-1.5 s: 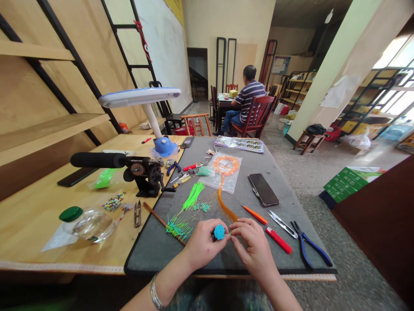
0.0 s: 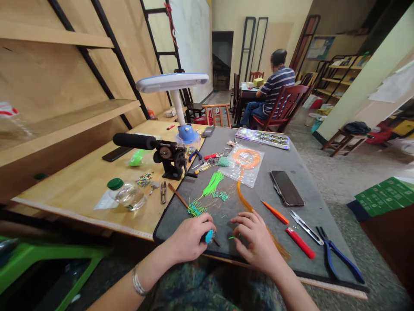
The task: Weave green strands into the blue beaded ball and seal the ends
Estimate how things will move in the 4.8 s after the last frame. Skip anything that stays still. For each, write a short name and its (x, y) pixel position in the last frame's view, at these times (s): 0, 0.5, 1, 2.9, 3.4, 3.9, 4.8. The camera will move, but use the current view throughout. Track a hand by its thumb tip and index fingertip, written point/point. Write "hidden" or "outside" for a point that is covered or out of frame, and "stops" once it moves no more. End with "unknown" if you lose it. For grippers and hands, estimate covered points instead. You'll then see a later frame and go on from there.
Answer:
blue beaded ball: (210, 236) (210, 234) (207, 236) (207, 190) (213, 180) (216, 184) (237, 227)
thin green strand: (232, 238) (222, 239) (218, 230) hidden hidden hidden hidden
thin green strand: hidden hidden hidden hidden hidden (230, 187) (256, 220)
left hand: (204, 240)/(217, 235) (206, 233)/(216, 233) (213, 238)/(213, 234) (214, 195)/(213, 197) (214, 185)/(214, 186) (231, 191)/(226, 195) (255, 242)/(247, 243)
right hand: (239, 238)/(235, 239) (231, 240)/(225, 240) (224, 235)/(222, 231) unknown

